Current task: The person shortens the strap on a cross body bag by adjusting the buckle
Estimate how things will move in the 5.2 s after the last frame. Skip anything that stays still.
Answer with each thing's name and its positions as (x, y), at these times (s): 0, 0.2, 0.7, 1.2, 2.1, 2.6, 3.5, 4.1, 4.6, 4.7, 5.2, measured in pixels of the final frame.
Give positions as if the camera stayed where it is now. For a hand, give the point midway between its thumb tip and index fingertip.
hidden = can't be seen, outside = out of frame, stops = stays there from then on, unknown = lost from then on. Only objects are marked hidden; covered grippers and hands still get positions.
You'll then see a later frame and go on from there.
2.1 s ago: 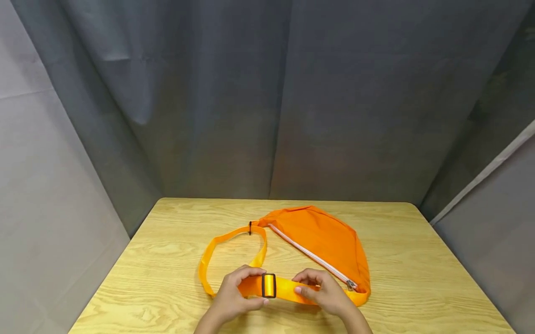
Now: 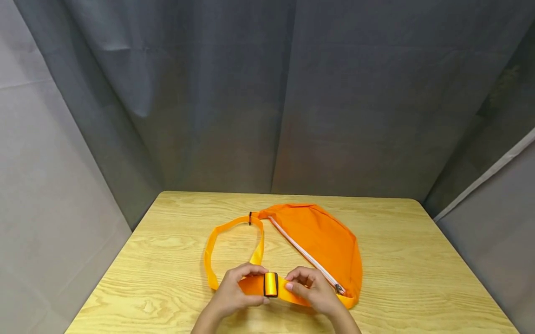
left hand: (276, 283) (275, 283) (274, 282) (278, 286) (278, 284) (273, 282) (255, 279) (269, 275) (270, 276) (267, 276) (252, 275)
right hand: (293, 280) (293, 280) (302, 283) (291, 282) (282, 284) (282, 286) (288, 284) stops

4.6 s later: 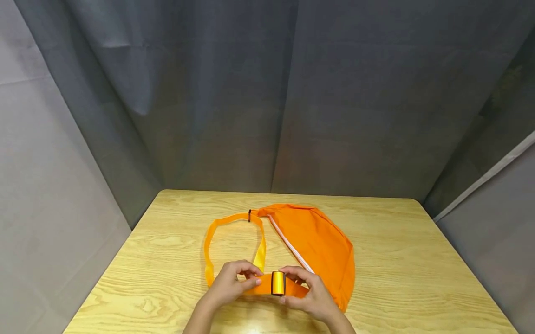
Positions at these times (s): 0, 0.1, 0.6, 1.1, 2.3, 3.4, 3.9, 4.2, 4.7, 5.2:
left hand: (270, 276) (267, 276) (252, 274) (272, 279) (277, 280) (281, 284) stops
right hand: (288, 281) (288, 281) (290, 281) (288, 280) (301, 281) (295, 279) (298, 283) (293, 280) (289, 281) (286, 284)

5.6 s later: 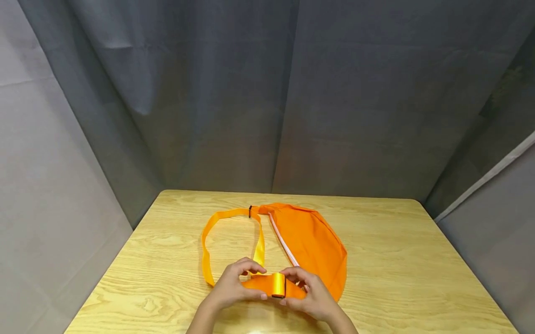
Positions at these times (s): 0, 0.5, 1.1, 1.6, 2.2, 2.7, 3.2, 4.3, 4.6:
left hand: (274, 280) (265, 277) (250, 277) (258, 278) (272, 277) (259, 275) (264, 283) (262, 267) (262, 241)
right hand: (287, 284) (288, 283) (291, 283) (291, 282) (291, 283) (292, 283) (293, 286) (290, 293) (278, 300)

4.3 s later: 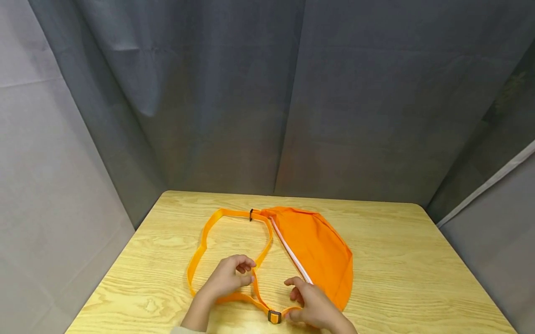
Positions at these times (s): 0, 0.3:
left hand: (264, 269) (264, 243)
right hand: (292, 296) (279, 303)

